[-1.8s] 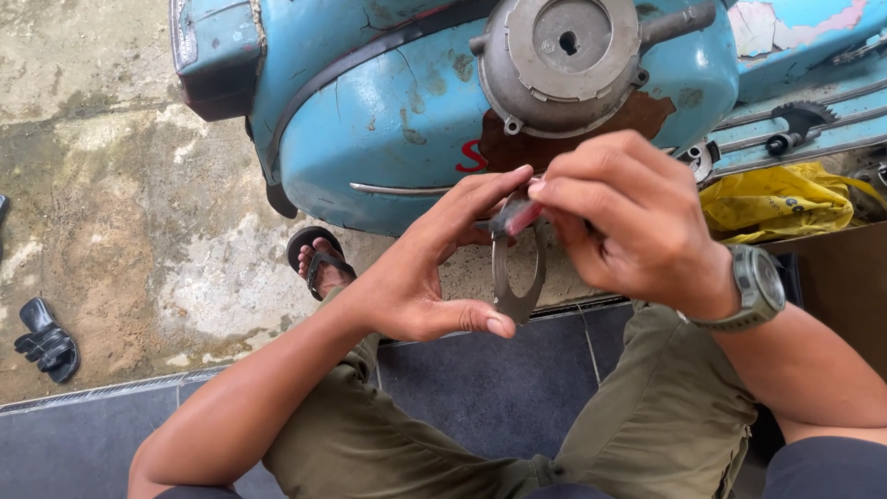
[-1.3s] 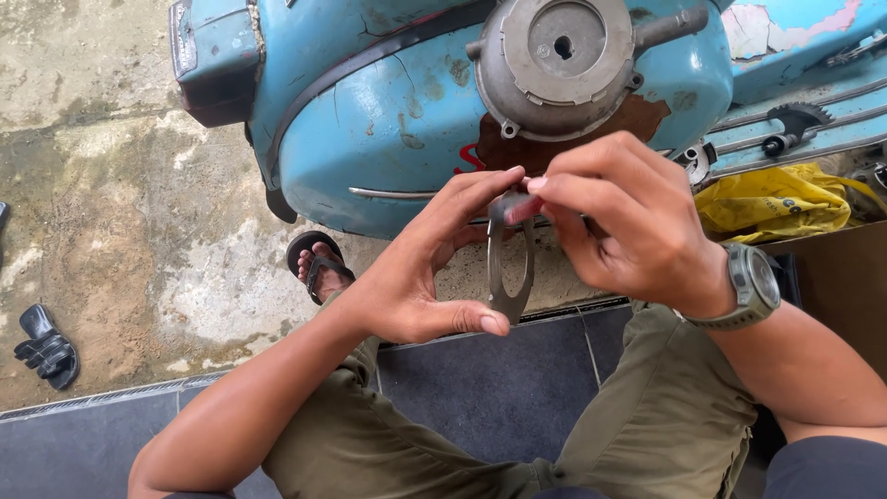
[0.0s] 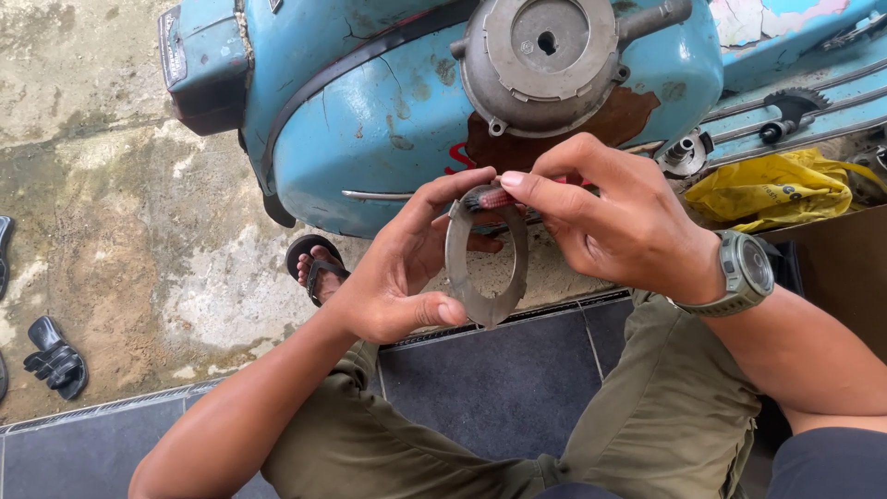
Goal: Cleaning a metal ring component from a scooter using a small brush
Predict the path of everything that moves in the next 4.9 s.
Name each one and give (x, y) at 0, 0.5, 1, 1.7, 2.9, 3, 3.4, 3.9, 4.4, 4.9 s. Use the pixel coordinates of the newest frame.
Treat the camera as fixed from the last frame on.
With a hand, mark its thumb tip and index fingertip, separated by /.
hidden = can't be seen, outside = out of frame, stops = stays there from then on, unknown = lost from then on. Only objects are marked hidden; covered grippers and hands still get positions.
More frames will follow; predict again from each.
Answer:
flat metal ring with tabs: (486, 255) (473, 246) (484, 256) (489, 259) (478, 254) (469, 250) (466, 250) (480, 260) (448, 251) (449, 254)
small red brush: (554, 184) (561, 184) (554, 196) (495, 198) (493, 193) (493, 190) (492, 193) (490, 199) (488, 197) (484, 207)
left hand: (464, 317)/(487, 177) (443, 291)/(475, 163) (451, 292)/(486, 173) (459, 301)/(496, 178) (449, 297)/(485, 170) (444, 293)/(480, 166) (440, 292)/(475, 167) (448, 304)/(483, 175) (410, 294)/(460, 163) (410, 292)/(460, 169)
right hand: (540, 195)/(509, 182) (548, 197)/(503, 179) (543, 206)/(498, 189) (541, 207)/(501, 192) (541, 205)/(504, 190) (542, 202)/(504, 188) (539, 205)/(502, 190) (540, 211)/(499, 195) (535, 208)/(497, 194) (531, 218)/(492, 202)

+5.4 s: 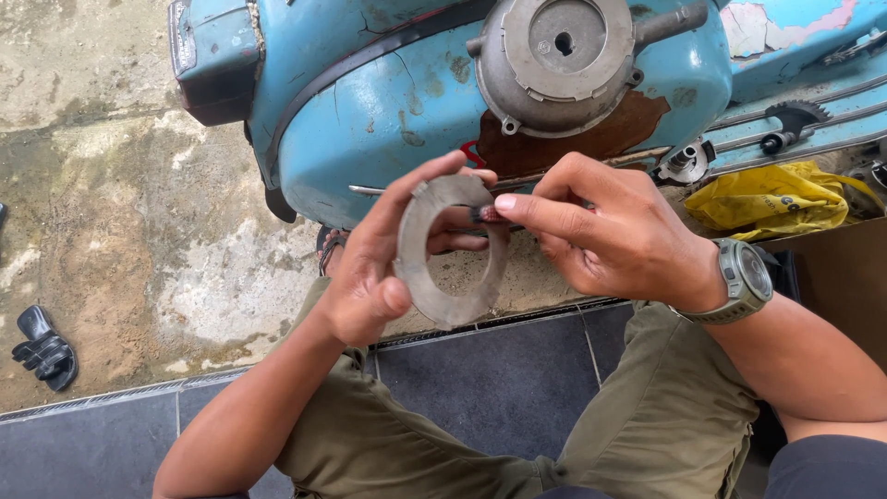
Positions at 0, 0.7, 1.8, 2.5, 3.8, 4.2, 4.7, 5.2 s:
flat metal ring with tabs: (452, 249) (442, 243) (437, 243) (437, 245) (438, 250) (434, 248) (420, 234) (416, 232)
small red brush: (492, 213) (562, 218) (554, 232) (553, 235) (550, 233) (472, 241) (537, 241) (526, 231)
left hand: (409, 292)/(455, 156) (393, 280)/(446, 149) (384, 283)/(444, 153) (389, 285)/(444, 154) (398, 291)/(452, 163) (390, 288)/(443, 157) (363, 263)/(427, 142) (358, 262)/(418, 141)
right hand: (541, 224)/(502, 208) (538, 235)/(493, 222) (525, 251)/(486, 240) (521, 254)/(484, 246) (521, 249)/(481, 237) (517, 252)/(479, 238) stops

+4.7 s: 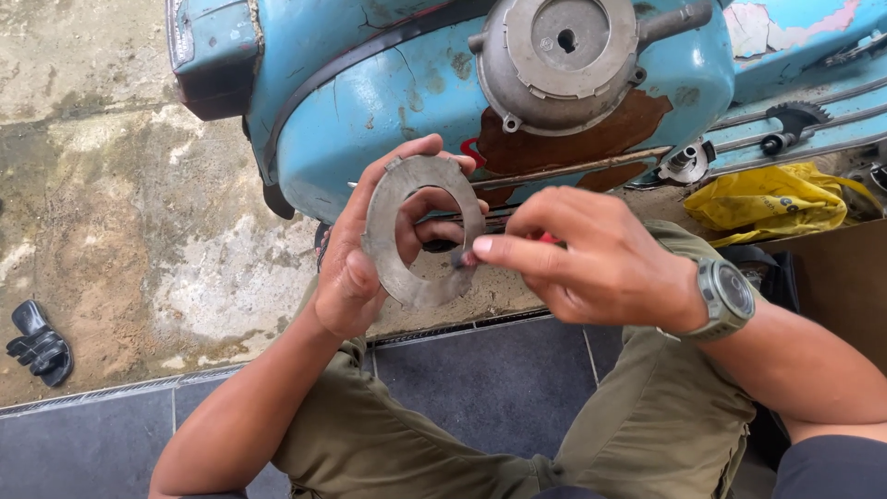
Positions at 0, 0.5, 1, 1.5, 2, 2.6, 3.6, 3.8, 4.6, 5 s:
flat metal ring with tabs: (424, 231) (420, 229) (423, 231) (422, 228) (420, 225) (419, 225) (417, 219) (418, 221) (417, 212) (426, 181)
small red brush: (541, 240) (530, 229) (521, 245) (525, 236) (513, 259) (514, 257) (525, 242) (527, 232) (544, 215) (491, 199)
left hand: (367, 259)/(431, 138) (362, 259)/(422, 138) (364, 259)/(426, 139) (364, 259)/(420, 137) (365, 256)/(419, 136) (365, 253)/(416, 135) (364, 253)/(412, 130) (364, 259)/(414, 130) (372, 256)/(400, 120) (387, 252)/(400, 77)
right hand: (516, 251)/(481, 243) (515, 246)/(481, 242) (512, 256)/(481, 254) (514, 253)/(482, 249) (511, 270)/(478, 266) (512, 273)/(475, 266) (510, 259)/(478, 251) (511, 250)/(479, 242) (512, 235)/(478, 223) (532, 212)/(498, 194)

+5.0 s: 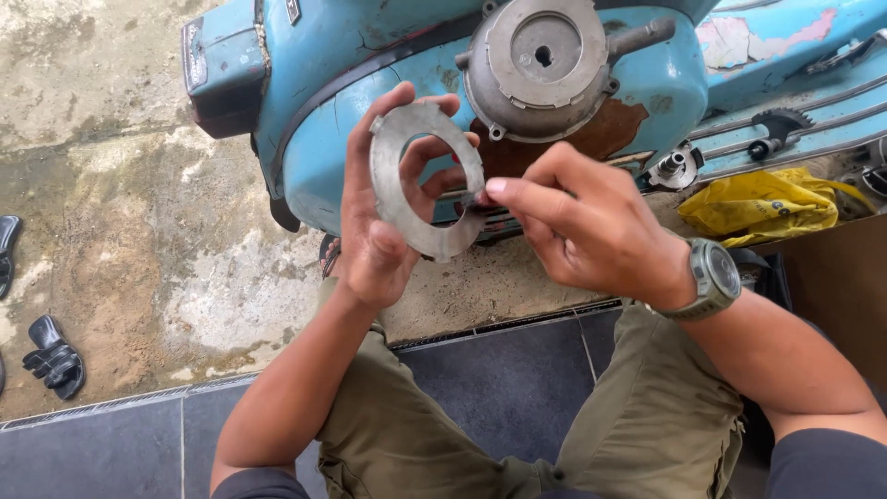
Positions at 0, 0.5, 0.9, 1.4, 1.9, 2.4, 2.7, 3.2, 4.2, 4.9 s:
flat metal ring with tabs: (427, 180) (424, 155) (407, 164) (401, 174) (417, 172) (423, 175) (416, 174) (422, 175) (445, 180) (490, 212)
small red brush: (485, 198) (475, 206) (465, 209) (490, 214) (484, 219) (543, 213) (542, 212) (521, 231) (513, 233) (559, 253)
left hand: (393, 239)/(403, 91) (380, 203)/(391, 60) (380, 234)/(369, 73) (389, 250)/(359, 81) (411, 247)/(376, 84) (426, 253)/(380, 91) (416, 252)/(372, 86) (418, 254)/(381, 88) (447, 253)/(410, 91) (485, 259)/(471, 134)
right hand: (523, 210)/(491, 193) (516, 213)/(486, 192) (508, 222)/(476, 199) (508, 223)/(473, 195) (514, 229)/(481, 201) (522, 219)/(494, 186) (527, 217)/(494, 188) (529, 232)/(491, 213) (524, 233)/(488, 216) (530, 251)/(503, 231)

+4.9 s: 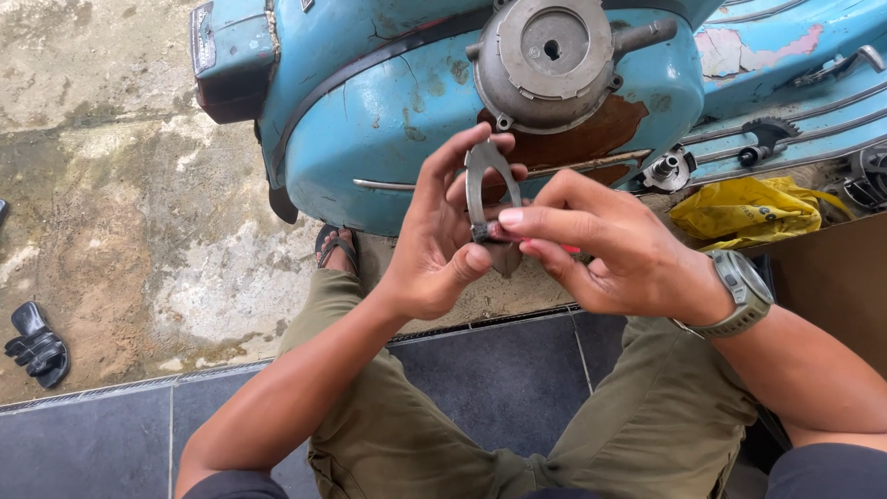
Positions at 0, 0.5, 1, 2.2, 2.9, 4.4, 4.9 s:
flat metal ring with tabs: (495, 205) (505, 250) (492, 222) (461, 218) (460, 214) (455, 209) (451, 209)
small red brush: (561, 248) (511, 258) (592, 205) (594, 207) (591, 217) (574, 227) (585, 201)
left hand: (490, 252)/(477, 128) (493, 274)/(505, 180) (526, 273)/(483, 155) (506, 265)/(461, 173) (507, 257)/(462, 174) (505, 249)/(457, 174) (502, 252)/(455, 175)
right hand: (532, 247)/(507, 225) (539, 262)/(512, 240) (570, 206)/(548, 172) (563, 230)/(513, 215) (563, 232)/(532, 212) (568, 241)/(542, 222) (574, 221)/(549, 203)

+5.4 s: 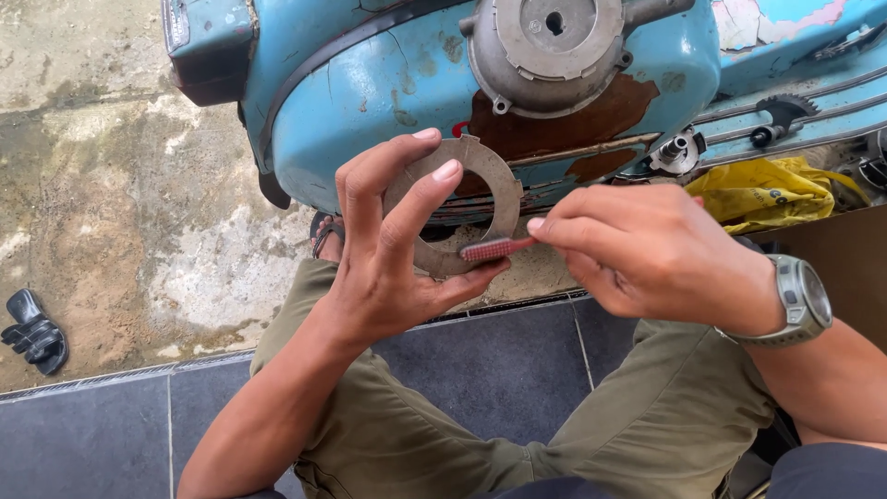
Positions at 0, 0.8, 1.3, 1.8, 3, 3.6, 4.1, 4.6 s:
small red brush: (579, 229) (589, 193) (586, 221) (596, 195) (584, 222) (595, 195) (588, 213) (598, 191)
left hand: (503, 249)/(457, 172) (507, 252)/(462, 176) (506, 252)/(463, 175) (507, 251)/(462, 174) (509, 255)/(471, 180) (511, 258)/(473, 181) (511, 255)/(469, 177) (511, 259)/(473, 183)
right hand: (578, 239)/(542, 222) (586, 210)/(560, 190) (579, 237)/(548, 217) (588, 213)/(558, 192) (586, 236)/(554, 214) (589, 212)/(562, 192) (587, 222)/(559, 204) (593, 208)/(567, 189)

